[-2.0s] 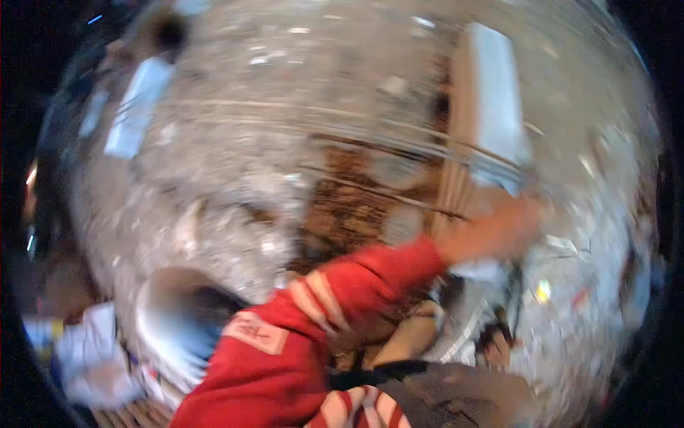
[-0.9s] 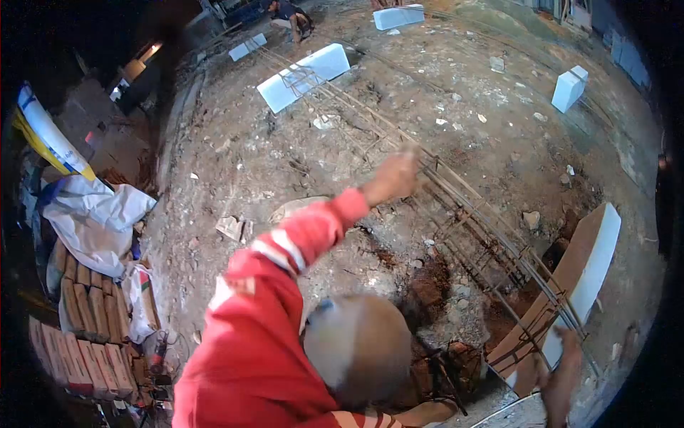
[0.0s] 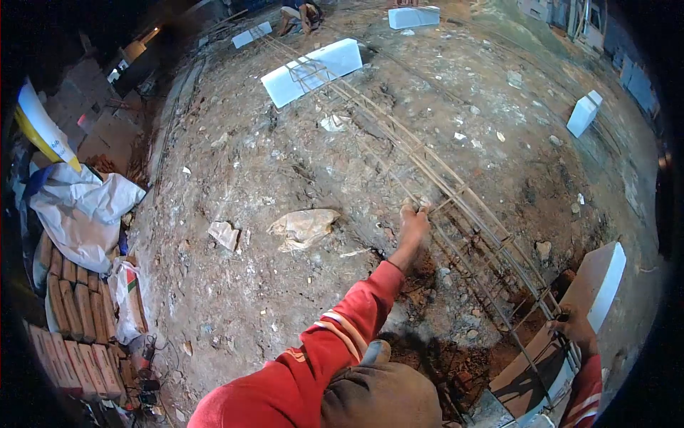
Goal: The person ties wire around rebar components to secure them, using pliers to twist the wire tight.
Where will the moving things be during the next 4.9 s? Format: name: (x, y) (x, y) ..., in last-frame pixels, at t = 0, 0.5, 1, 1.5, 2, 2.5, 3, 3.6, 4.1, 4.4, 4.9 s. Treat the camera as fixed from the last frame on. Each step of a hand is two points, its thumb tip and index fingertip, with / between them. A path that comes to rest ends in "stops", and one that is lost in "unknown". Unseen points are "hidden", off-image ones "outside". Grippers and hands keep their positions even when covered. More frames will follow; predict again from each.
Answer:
long rebar cage: (433, 193) (437, 192) (437, 195) (436, 195) (441, 193) (438, 193) (444, 184) (456, 155) (449, 157) (436, 148) (453, 179)
left hand: (422, 205)/(412, 206) (412, 206)/(414, 199) (416, 203)/(411, 196) (422, 205)/(416, 198) (421, 208)/(416, 203) (422, 199)/(417, 199) (430, 193)/(418, 197) (430, 120)/(447, 129) (396, 110)/(436, 120) (377, 124)/(432, 106) (400, 167)/(457, 140)
right hand: (550, 327)/(563, 311) (547, 328)/(563, 308) (547, 325)/(561, 307) (548, 325)/(560, 304) (548, 326)/(552, 312) (549, 326)/(554, 316) (556, 322)/(565, 305) (614, 327)/(618, 319) (600, 370)/(611, 350) (603, 367)/(623, 337) (567, 370)/(583, 339)

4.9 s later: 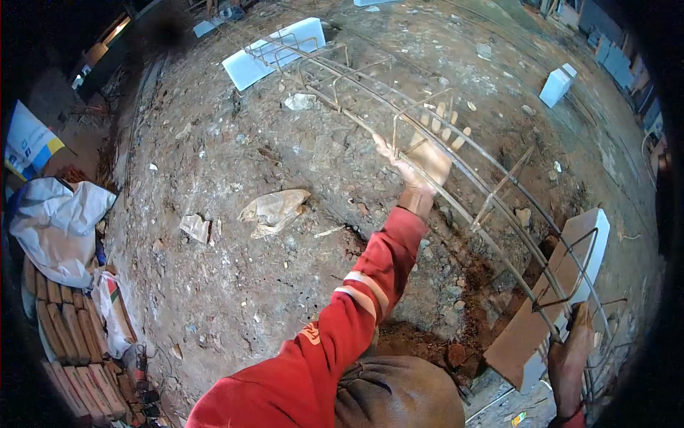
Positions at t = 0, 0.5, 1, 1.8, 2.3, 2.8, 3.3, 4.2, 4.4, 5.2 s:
long rebar cage: (427, 144) (418, 154) (419, 154) (430, 164) (443, 177) (437, 177) (440, 183) (429, 174) stops
left hand: (368, 137)/(428, 106) (378, 139)/(423, 127) (386, 139)/(424, 134) (494, 183)/(493, 181) (489, 262)/(492, 249) (503, 255)/(502, 250) (503, 262)/(508, 250) (494, 265)/(499, 256) (480, 279)/(480, 267) (485, 255)/(486, 240)
right hand: (564, 337)/(577, 305) (540, 318)/(554, 304) (531, 312)/(550, 289) (580, 288)/(583, 283) (570, 310)/(575, 304) (546, 312)/(554, 295) (540, 310)/(542, 307) (530, 317)/(536, 305) (519, 325)/(520, 312) (528, 323)/(533, 318)

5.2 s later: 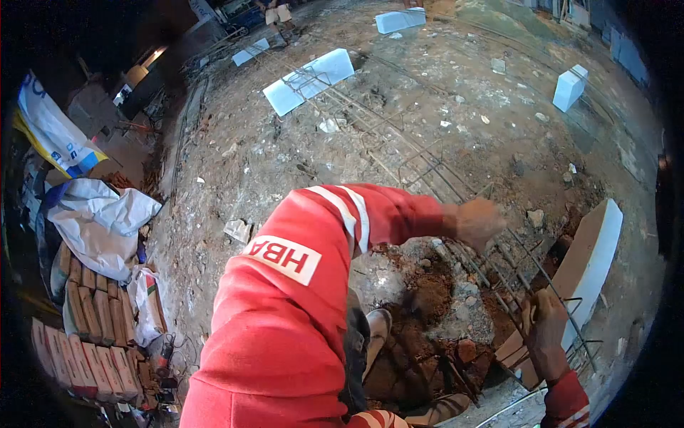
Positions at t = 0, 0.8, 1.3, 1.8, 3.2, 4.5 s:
left hand: (484, 242)/(484, 229) (478, 276)/(468, 246) (469, 249)/(469, 241) (466, 255)/(464, 248) (481, 257)/(486, 246) (466, 264)/(472, 251)
right hand: (532, 309)/(536, 303) (519, 309)/(516, 298) (522, 298)/(521, 291) (509, 300)/(512, 291) (526, 279)/(528, 280) (533, 277)/(532, 269)

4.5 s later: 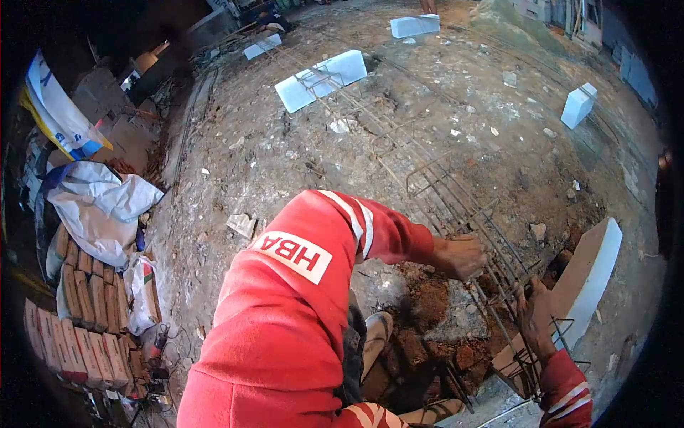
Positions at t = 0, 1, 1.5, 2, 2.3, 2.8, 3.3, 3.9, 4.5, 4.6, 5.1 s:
long rebar cage: (430, 180) (418, 187) (417, 186) (419, 186) (417, 182) (422, 187) (418, 182) (419, 186) (426, 197) (439, 215) (483, 261)
left hand: (471, 272)/(476, 260) (476, 277)/(472, 262) (480, 263)/(478, 246) (480, 256)/(483, 246) (497, 251)/(497, 244) (378, 148)/(373, 153) (375, 134)/(378, 137) (355, 134)/(357, 140) (366, 134)/(359, 137) (413, 141)/(408, 143) (530, 328)/(540, 317)
right hand: (534, 289)/(533, 281) (515, 295)/(513, 298) (514, 298)/(518, 305) (527, 284)/(524, 302) (532, 277)/(523, 297) (531, 284)/(516, 300) (527, 287)/(514, 292) (519, 296)/(504, 301) (509, 312)/(509, 301) (512, 312)/(515, 296) unknown

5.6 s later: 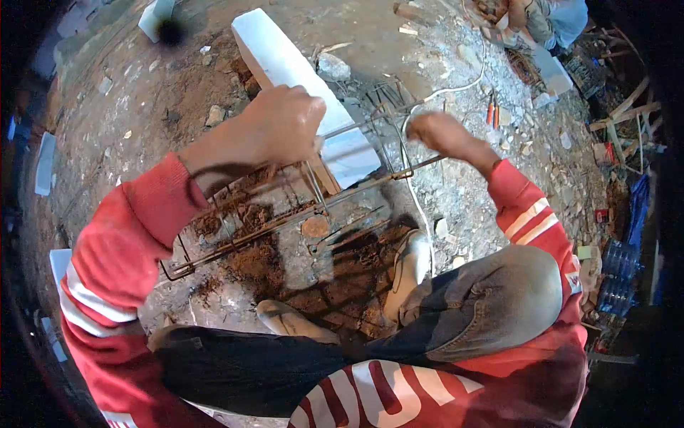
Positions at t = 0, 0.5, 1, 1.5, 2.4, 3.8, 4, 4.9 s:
long rebar cage: (187, 238) (179, 204) (180, 197) (164, 211) (211, 172) (213, 181) (210, 186) (211, 188)
dark long-handled pliers: (348, 231) (348, 231) (348, 231) (349, 232) (402, 189) stops
thin piece of tie wire: hidden hidden hidden hidden (431, 148) (460, 44) (393, 41) (360, 35)
left hand: (313, 142)/(304, 122) (312, 112)/(308, 103) (303, 89)/(300, 82) (319, 84)/(313, 71) (356, 70)/(322, 77) (354, 59)/(349, 56) (342, 51)/(347, 49) (335, 40)/(337, 48)
right hand: (414, 138)/(414, 131) (404, 75)/(406, 70) (406, 159)/(403, 150) (368, 240)/(356, 221) (425, 151)/(427, 141) (463, 30)/(458, 34) (404, 40)/(396, 42) (366, 36)/(368, 35)

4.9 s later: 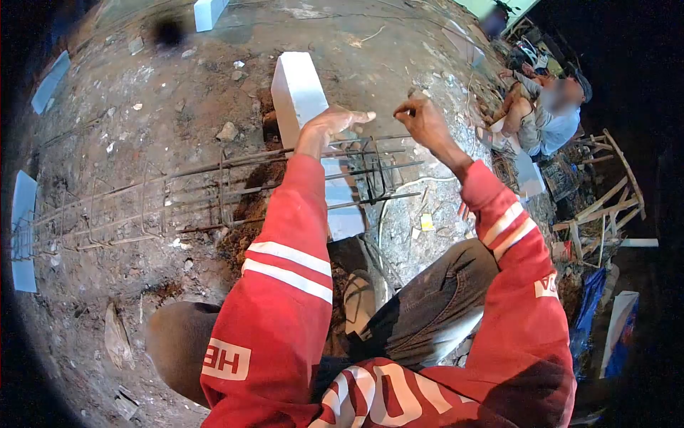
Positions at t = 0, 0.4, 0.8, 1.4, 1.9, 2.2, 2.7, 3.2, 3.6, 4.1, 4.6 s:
thin piece of tie wire: (389, 118) (367, 132) (371, 136) (370, 138) (377, 128) (372, 132) (375, 129) (376, 137) (378, 143) (368, 118) (385, 137)
left hand: (370, 115)/(365, 120) (362, 124)/(348, 124) (361, 131)/(357, 131) (358, 126)/(350, 122) (368, 130)/(365, 125) (363, 127)/(362, 119) (367, 129)/(368, 123) (368, 129)/(368, 127) (370, 130)/(371, 127) (378, 137)/(360, 118) (376, 127)/(353, 115)
right hand: (394, 120)/(395, 119) (378, 143)/(379, 135) (378, 144)/(381, 133) (378, 149)/(376, 140) (385, 128)/(388, 125) (379, 143)/(379, 137) (378, 131)/(380, 125) (392, 136)/(395, 129) (392, 159)/(390, 155) (382, 109)/(378, 110) (395, 136)/(394, 132)

